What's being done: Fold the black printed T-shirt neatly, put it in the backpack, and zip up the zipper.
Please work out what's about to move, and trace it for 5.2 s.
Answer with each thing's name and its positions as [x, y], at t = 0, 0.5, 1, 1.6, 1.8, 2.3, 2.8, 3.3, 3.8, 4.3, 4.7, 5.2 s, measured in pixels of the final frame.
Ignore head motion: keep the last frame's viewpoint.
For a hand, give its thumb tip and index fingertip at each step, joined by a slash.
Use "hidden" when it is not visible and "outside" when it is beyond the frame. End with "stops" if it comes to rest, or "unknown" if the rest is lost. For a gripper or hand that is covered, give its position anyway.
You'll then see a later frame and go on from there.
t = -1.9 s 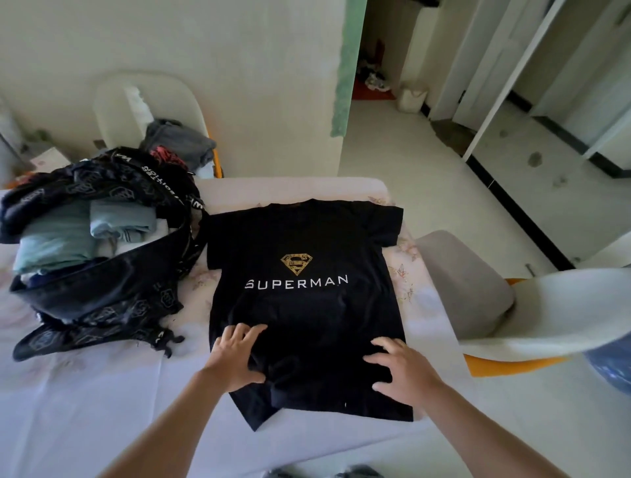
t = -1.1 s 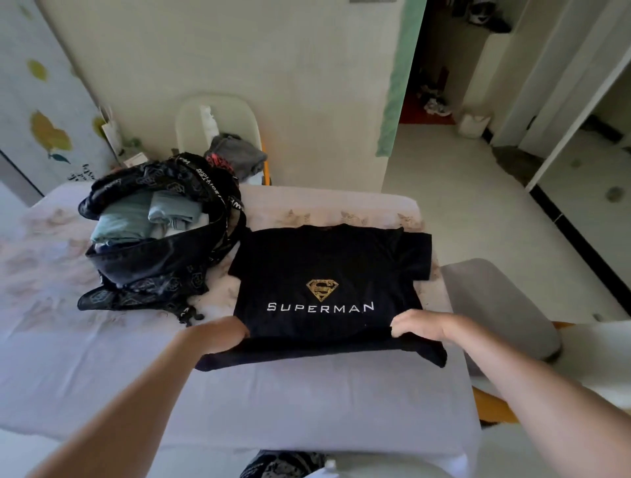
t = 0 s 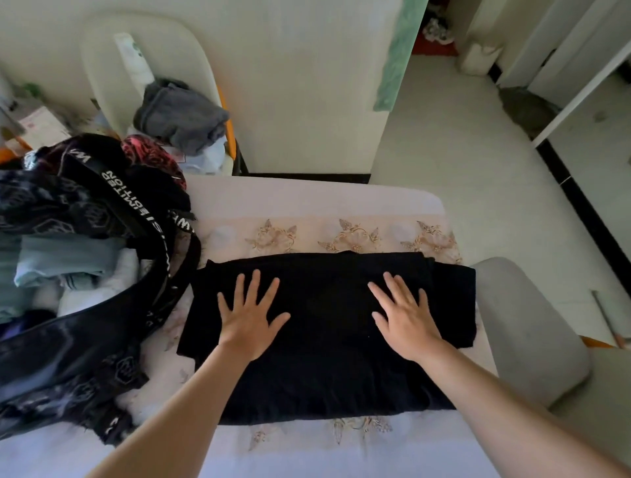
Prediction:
black Superman T-shirt: [327, 335] [313, 334] [316, 314] [331, 305] [325, 304] [306, 313] [304, 308] [311, 345] [280, 338] [284, 342] [286, 357] [277, 357]
left hand: [284, 310]/[273, 277] [369, 389]/[375, 341] [448, 296]/[454, 297] [454, 269]/[460, 276] [463, 281]/[476, 277] [389, 271]/[397, 253] [405, 293]/[436, 290] [326, 277]/[346, 276] [318, 314]/[319, 284] [256, 317]/[247, 288] [205, 338]/[196, 323] [196, 347]/[189, 351]
right hand: [376, 312]/[375, 282] [411, 382]/[409, 346] [462, 332]/[479, 332] [467, 337]/[472, 333] [450, 334]/[435, 307] [409, 335]/[408, 310] [426, 331]/[440, 312] [362, 334]/[375, 329] [328, 337]/[323, 310] [293, 309]/[288, 272] [274, 333]/[277, 309] [207, 308]/[187, 307]

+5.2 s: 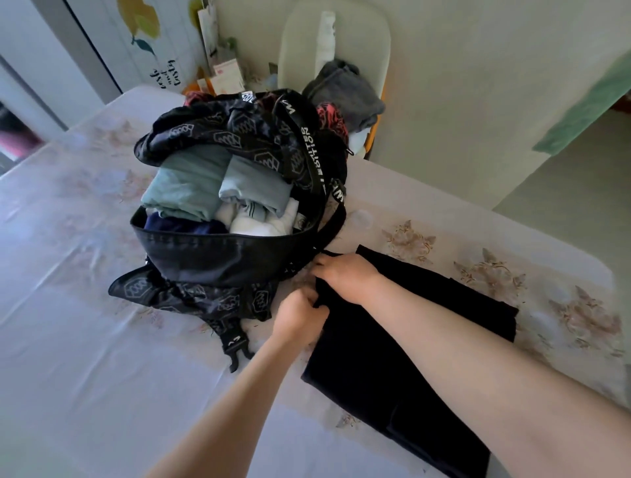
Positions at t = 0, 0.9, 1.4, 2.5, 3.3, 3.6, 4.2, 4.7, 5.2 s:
black Superman T-shirt: [389, 355] [408, 365] [458, 375] [462, 378] [483, 393] [478, 389] [496, 409] [482, 385] [458, 437]
left hand: [320, 309]/[317, 310] [342, 327]/[337, 316] [433, 348]/[435, 341] [403, 453]/[421, 414] [467, 434]/[465, 397] [460, 439]/[465, 379] [457, 393]/[457, 362] [475, 368]/[483, 339] [457, 430]/[438, 405]
right hand: [334, 279]/[316, 269] [367, 287]/[348, 278] [485, 303]/[472, 301] [471, 464]/[454, 412] [515, 423]/[519, 393] [478, 456]/[493, 401] [531, 427]/[534, 400] [496, 378]/[502, 349] [468, 432]/[478, 383]

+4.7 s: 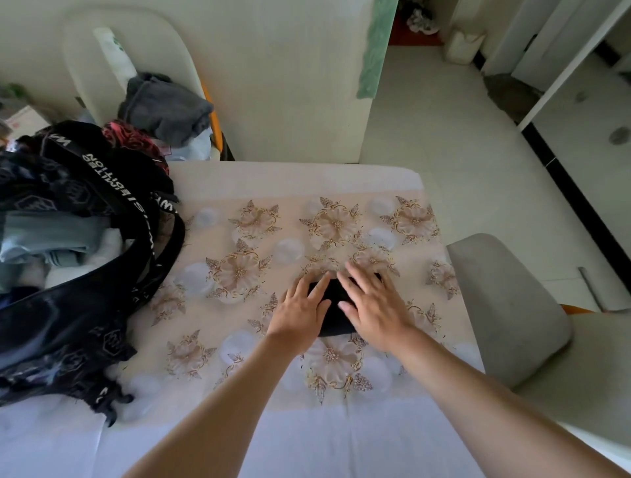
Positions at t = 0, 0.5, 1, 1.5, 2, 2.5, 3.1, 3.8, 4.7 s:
black Superman T-shirt: [337, 307] [331, 365] [245, 395] outside outside outside outside outside outside
black and red patterned backpack: [69, 266] [69, 266] [69, 266] [49, 265] [65, 261] [76, 268] [76, 269] [78, 268] [81, 268]
left hand: [327, 297]/[328, 272] [324, 355]/[310, 343] [242, 376]/[244, 326] outside outside outside [62, 271]/[94, 250] [32, 214]/[46, 217] [82, 201]/[87, 183]
right hand: [344, 297]/[345, 271] [334, 350]/[334, 308] [259, 379]/[260, 334] [7, 266]/[14, 226] outside [29, 248]/[60, 239] [89, 239]/[73, 235] [140, 230]/[116, 223] [165, 209]/[163, 210]

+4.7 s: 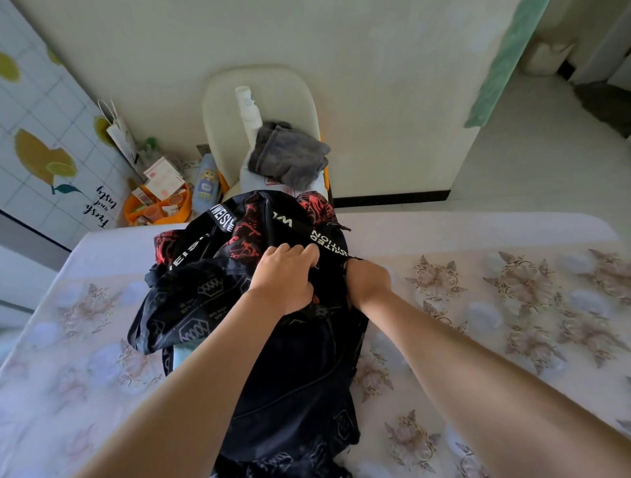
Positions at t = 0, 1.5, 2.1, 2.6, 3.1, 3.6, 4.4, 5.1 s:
black and red patterned backpack: [256, 325] [261, 343] [257, 359] [256, 361] [253, 395] [269, 375] [225, 412] [191, 407]
left hand: [311, 278]/[314, 259] [339, 312]/[348, 296] [311, 318]/[296, 297] [325, 326]/[338, 311] [339, 382]/[342, 416] [314, 424]/[325, 421] [172, 472]/outside [135, 429]/[143, 433]
right hand: [361, 275]/[353, 273] [381, 319]/[373, 303] [362, 326]/[361, 330] [361, 389]/[362, 404] [340, 427]/[346, 433] [361, 352]/[345, 350] [286, 423]/[281, 404] [167, 461]/[179, 429]

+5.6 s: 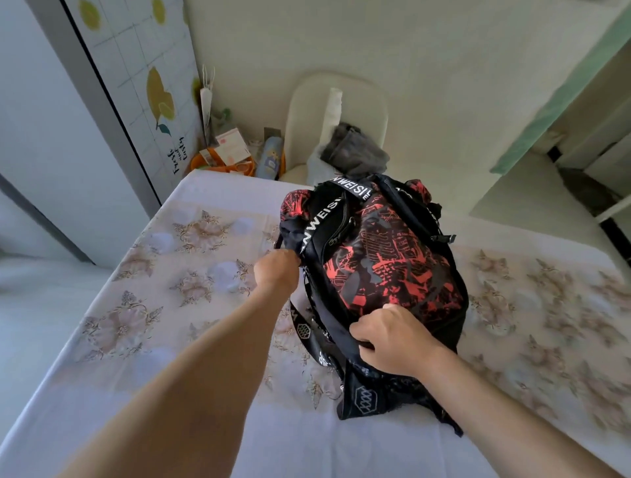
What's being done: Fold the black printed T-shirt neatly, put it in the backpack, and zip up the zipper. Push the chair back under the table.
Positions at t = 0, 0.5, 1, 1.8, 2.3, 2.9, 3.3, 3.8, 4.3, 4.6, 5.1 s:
black and red patterned backpack: [377, 286] [380, 287] [394, 289] outside hidden hidden hidden hidden hidden hidden hidden
white and orange chair with gray seat cushion: outside outside outside outside outside outside outside outside outside [630, 368] [608, 336]
left hand: [286, 265]/[285, 268] [388, 282]/[380, 254] [432, 281]/[427, 252] outside outside outside outside outside outside outside outside
right hand: [367, 342]/[376, 345] [402, 289]/[411, 261] [455, 299]/[448, 278] outside outside outside outside outside outside outside outside

